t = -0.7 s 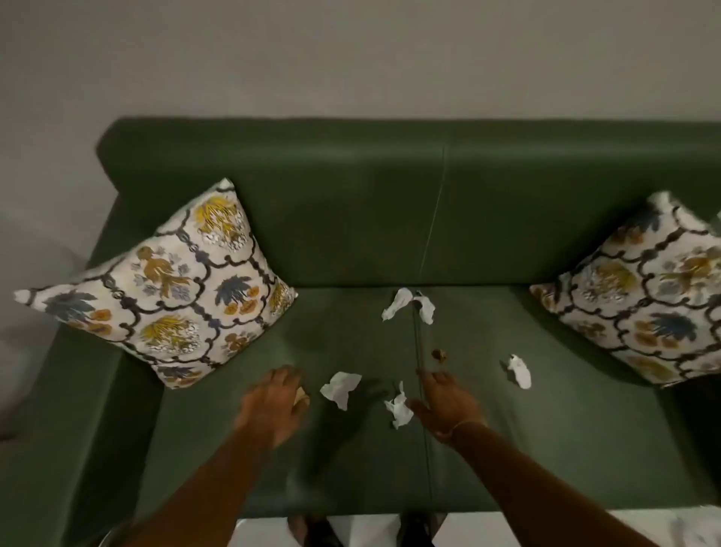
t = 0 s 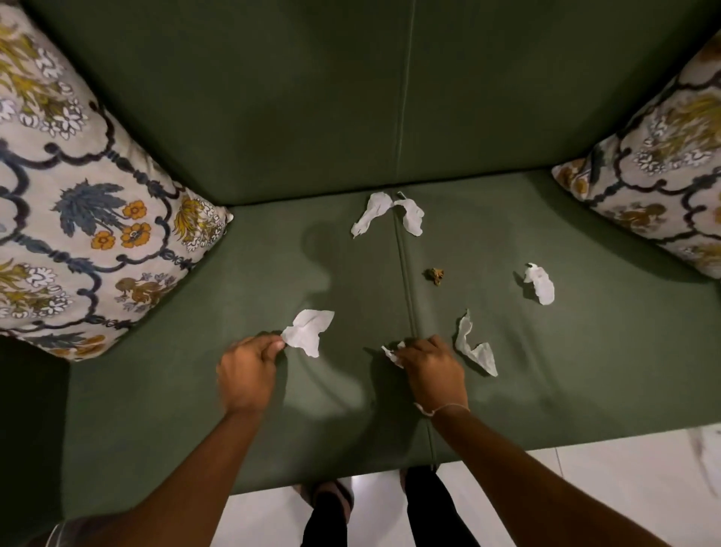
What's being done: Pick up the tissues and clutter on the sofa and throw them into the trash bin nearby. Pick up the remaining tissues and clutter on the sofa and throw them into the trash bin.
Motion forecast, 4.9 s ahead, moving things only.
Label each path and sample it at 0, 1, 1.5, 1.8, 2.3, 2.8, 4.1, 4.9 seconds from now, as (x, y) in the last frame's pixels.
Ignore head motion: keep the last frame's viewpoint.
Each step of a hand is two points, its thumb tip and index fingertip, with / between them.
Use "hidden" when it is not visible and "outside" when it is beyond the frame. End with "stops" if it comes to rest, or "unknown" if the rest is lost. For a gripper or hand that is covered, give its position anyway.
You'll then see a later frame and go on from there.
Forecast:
crumpled white tissue: (308, 330) (239, 418) (136, 525) outside hidden hidden hidden hidden
small crumpled white tissue: (393, 354) (369, 388) outside outside hidden hidden hidden hidden
curled white tissue: (474, 348) (372, 368) outside outside hidden hidden hidden hidden
long twisted white tissue: (390, 210) (390, 210) (390, 210) (390, 210) (390, 210) (390, 210) (425, 214) (243, 355)
white tissue wad: (540, 283) (540, 283) (540, 283) (540, 283) (540, 283) (540, 283) (441, 278) (341, 374)
left hand: (279, 345)/(279, 340) (231, 393)/(231, 382) outside outside outside (189, 444)/(203, 429) (414, 215)/(416, 216) (241, 359)/(236, 351)
right hand: (404, 363)/(397, 356) (359, 389)/(363, 380) outside outside outside (301, 428)/(301, 411) (444, 289)/(439, 282) (352, 383)/(332, 371)

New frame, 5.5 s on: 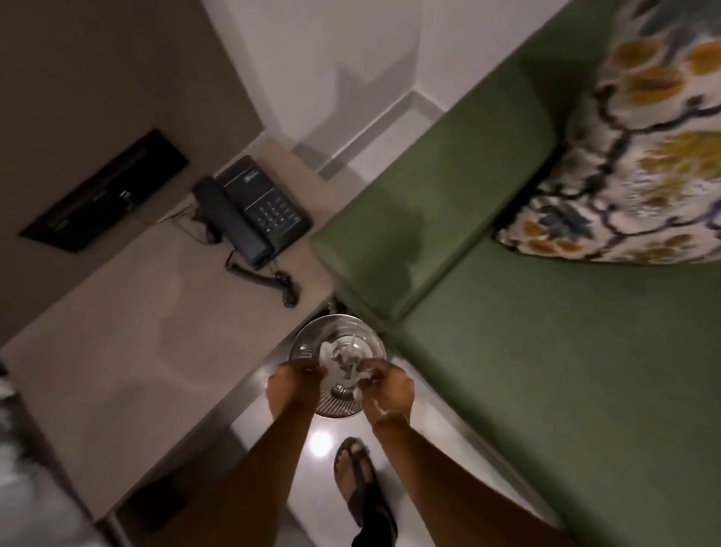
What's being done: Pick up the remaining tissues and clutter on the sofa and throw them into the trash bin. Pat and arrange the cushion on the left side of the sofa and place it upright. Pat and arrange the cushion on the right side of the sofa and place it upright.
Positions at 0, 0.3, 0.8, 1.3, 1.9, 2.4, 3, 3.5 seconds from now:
long twisted white tissue: (328, 353) (315, 367) hidden hidden hidden hidden hidden hidden
white tissue wad: (362, 381) (345, 365) hidden hidden hidden hidden hidden hidden
floral patterned cushion: (642, 158) (642, 158) (642, 158) (675, 143) outside outside stops
left hand: (325, 366)/(314, 372) (313, 367)/(307, 366) (390, 378)/(386, 365) (654, 194)/(593, 168) outside outside outside outside
right hand: (362, 378)/(360, 370) (340, 370)/(355, 360) (433, 387)/(430, 371) outside outside outside outside outside

